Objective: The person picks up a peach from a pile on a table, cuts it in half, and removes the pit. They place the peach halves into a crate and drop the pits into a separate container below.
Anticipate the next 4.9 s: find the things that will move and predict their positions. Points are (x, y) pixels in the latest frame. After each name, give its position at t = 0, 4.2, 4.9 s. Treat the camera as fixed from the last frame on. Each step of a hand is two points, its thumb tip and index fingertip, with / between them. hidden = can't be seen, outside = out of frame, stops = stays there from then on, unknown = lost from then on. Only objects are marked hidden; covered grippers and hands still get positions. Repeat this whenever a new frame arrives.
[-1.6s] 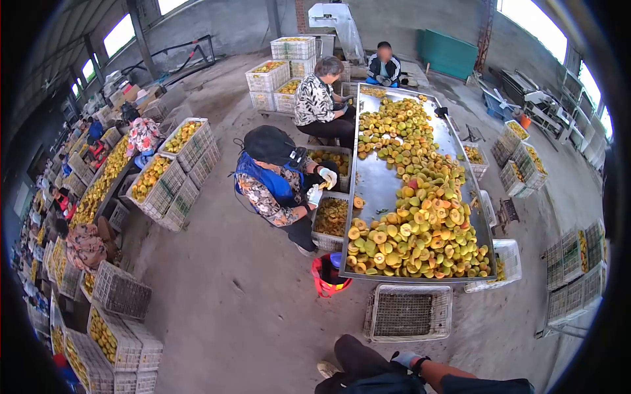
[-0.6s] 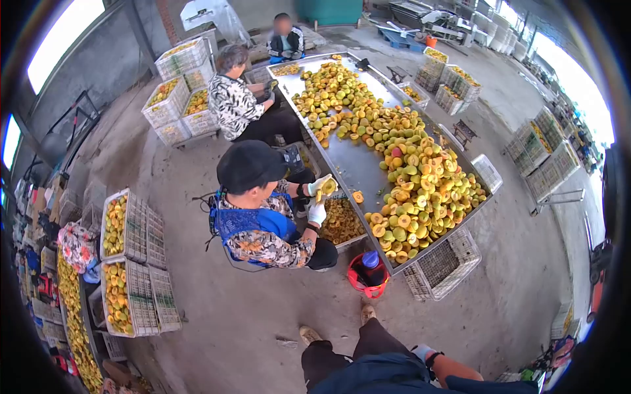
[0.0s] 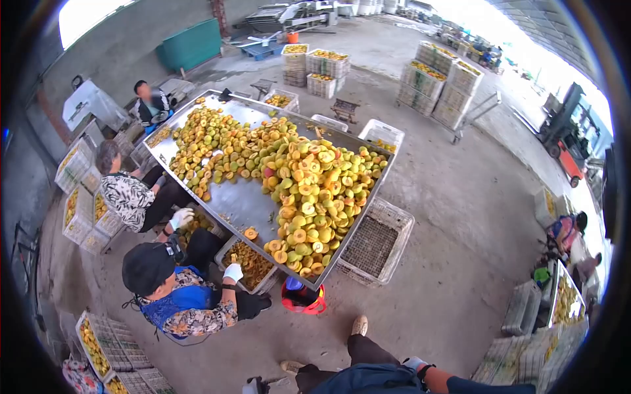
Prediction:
left hand: (256, 376)/(260, 376) (407, 98)/(410, 102) (389, 85)/(390, 87)
right hand: (399, 369)/(401, 368) (416, 78)/(416, 79) (360, 63)/(360, 63)

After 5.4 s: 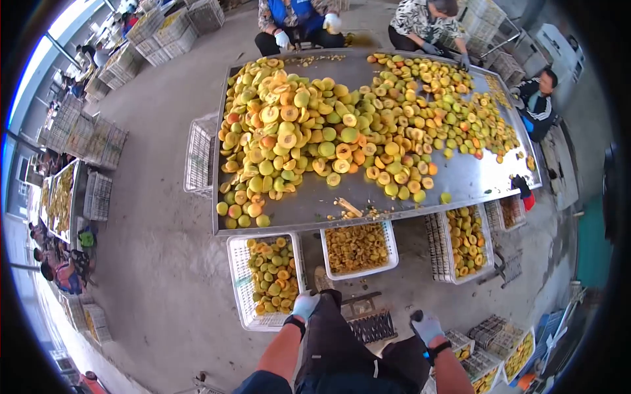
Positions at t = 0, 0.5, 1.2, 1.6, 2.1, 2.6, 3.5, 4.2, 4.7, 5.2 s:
wooden-handled pitting knife: (349, 207) (345, 203) (361, 198) (377, 241) (363, 248) (372, 228) (367, 234) (369, 232) (363, 234) hidden
yellow-green peach half: (333, 179) (333, 179) (342, 196) (359, 256) (358, 245) (373, 227) (371, 232) (375, 229) (369, 229) (368, 234)
left hand: (317, 296)/(316, 298) (332, 191)/(325, 194) (338, 187)/(339, 188) (365, 255)/(365, 245) (354, 240)/(363, 233) (380, 226)/(380, 222) (374, 227)/(378, 226) (379, 227)/(382, 221) (366, 223)/(367, 220) (368, 225)/(367, 221)
right hand: (411, 326)/(415, 322) (354, 205)/(356, 200) (373, 207)/(373, 200) (386, 260)/(388, 251) (365, 267)/(370, 261) (378, 240)/(381, 235) (374, 244)/(375, 241) (376, 242)/(375, 242) (374, 248)/(373, 242) (391, 258)/(391, 256)

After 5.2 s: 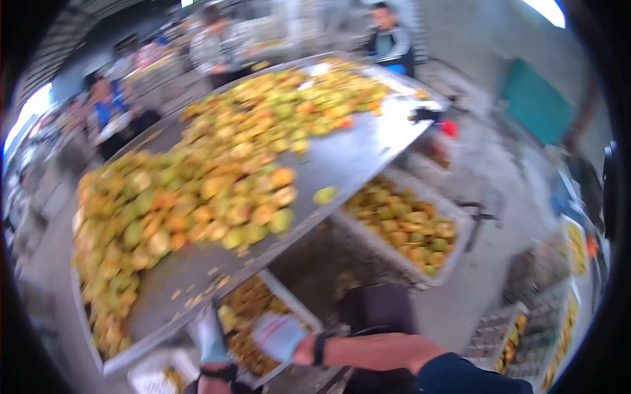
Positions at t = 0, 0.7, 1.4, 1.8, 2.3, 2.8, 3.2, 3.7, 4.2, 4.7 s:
wooden-handled pitting knife: hidden hidden (228, 326) (228, 332) (235, 332) (237, 330) (237, 326) (236, 317) (228, 333) (243, 350)
yellow-green peach half: (227, 317) (209, 322) (215, 321) (217, 323) (220, 324) (222, 319) (214, 316) hidden hidden hidden
left hand: (214, 305)/(215, 299) (205, 313)/(208, 308) (230, 319)/(222, 314) (223, 318)/(224, 314) (223, 318)/(228, 312) (211, 305)/(218, 305) (192, 300)/(208, 303) (222, 309)/(232, 302) (216, 317)/(232, 311) (149, 366)/(142, 369)
right hand: (267, 339)/(268, 336) (257, 331)/(250, 324) (229, 339)/(235, 341) (229, 341)/(242, 350) (235, 344)/(241, 342) (245, 346)/(243, 333) (254, 330)/(254, 323) (242, 332)/(238, 318) (246, 336)/(239, 328) (266, 346)/(262, 343)

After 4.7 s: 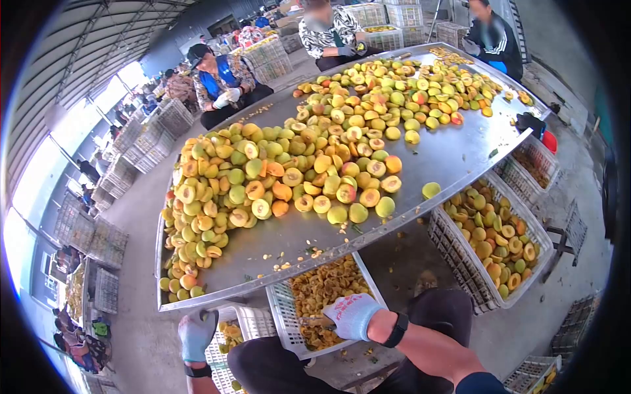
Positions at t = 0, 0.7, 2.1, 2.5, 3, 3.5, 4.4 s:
wooden-handled pitting knife: (315, 320) (343, 310) (308, 286) (306, 287) (311, 294) stops
orange-yellow peach half: (304, 203) (305, 201) (293, 279) stops
left hand: (215, 315)/(206, 316) (310, 201)/(298, 208) (304, 281)/(300, 265) (304, 281)/(303, 270) (296, 276)/(307, 274) (290, 273)/(305, 270) (300, 278)/(302, 270)
right hand: (339, 321)/(336, 318) (358, 312)/(357, 306) (309, 300)/(314, 297) (306, 298)/(312, 300) (311, 303)/(313, 308) (305, 306)/(312, 306) (307, 307)/(306, 301)

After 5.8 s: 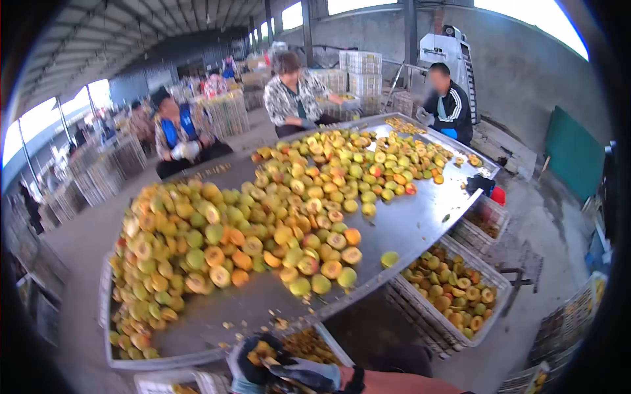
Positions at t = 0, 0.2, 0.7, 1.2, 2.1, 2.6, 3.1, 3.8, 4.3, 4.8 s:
wooden-handled pitting knife: (270, 361) (275, 365) (285, 372) (285, 377) (287, 372) (288, 369) hidden hidden hidden (311, 363)
orange-yellow peach half: (260, 353) (263, 354) (271, 359) (271, 364) (277, 360) (282, 359) hidden hidden hidden (237, 372)
left hand: (253, 343)/(269, 343) (260, 345)/(269, 347) (273, 351)/(278, 354) (273, 357)/(278, 361) (268, 349)/(283, 346) (281, 345)/(291, 346) (265, 340)/(266, 340) (290, 361)/(289, 349) (268, 358)/(270, 356) (239, 377)/(235, 364)
right hand: (272, 368)/(262, 372) (277, 368)/(269, 374) (286, 374)/(293, 390) (286, 378)/outside (285, 381)/(284, 383) (282, 381)/(281, 380) (298, 372)/(298, 365) (310, 372)/(303, 359) (329, 366)/(329, 363) (325, 371)/(321, 359)

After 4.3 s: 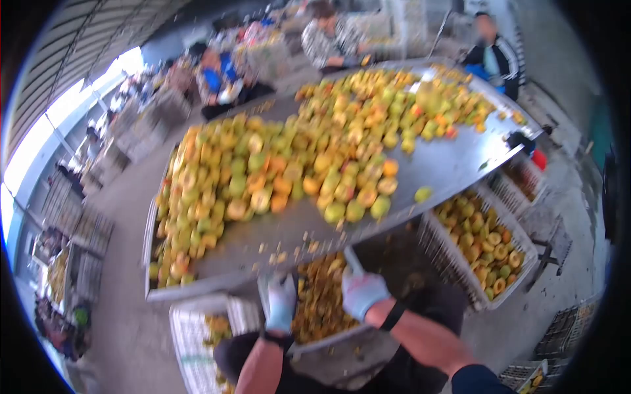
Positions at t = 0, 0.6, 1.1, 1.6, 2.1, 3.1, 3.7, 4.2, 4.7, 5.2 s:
wooden-handled pitting knife: hidden (331, 284) (331, 282) (331, 281) (332, 279) (310, 264) (305, 262) (307, 270) (313, 277) (311, 279)
yellow peach half: (334, 212) (334, 212) (334, 212) (323, 198) (268, 239) (287, 251) (293, 260) (296, 268) (302, 270) (301, 269)
left hand: (294, 279)/(297, 277) (260, 289)/(260, 277) (290, 248)/(286, 237) (338, 226)/(322, 210) (250, 245)/(269, 239) (299, 261)/(295, 244) (289, 253)/(302, 250) (310, 278)/(299, 257) (313, 284)/(304, 258) (294, 248)/(309, 254)
right hand: (349, 291)/(350, 289) (343, 293)/(342, 280) (351, 307)/(347, 304) (354, 310)/(355, 310) (337, 290)/(335, 274) (313, 276)/(317, 262) (307, 276)/(314, 272) (309, 283)/(317, 278) (313, 290)/(318, 282) (306, 291)/(309, 287)

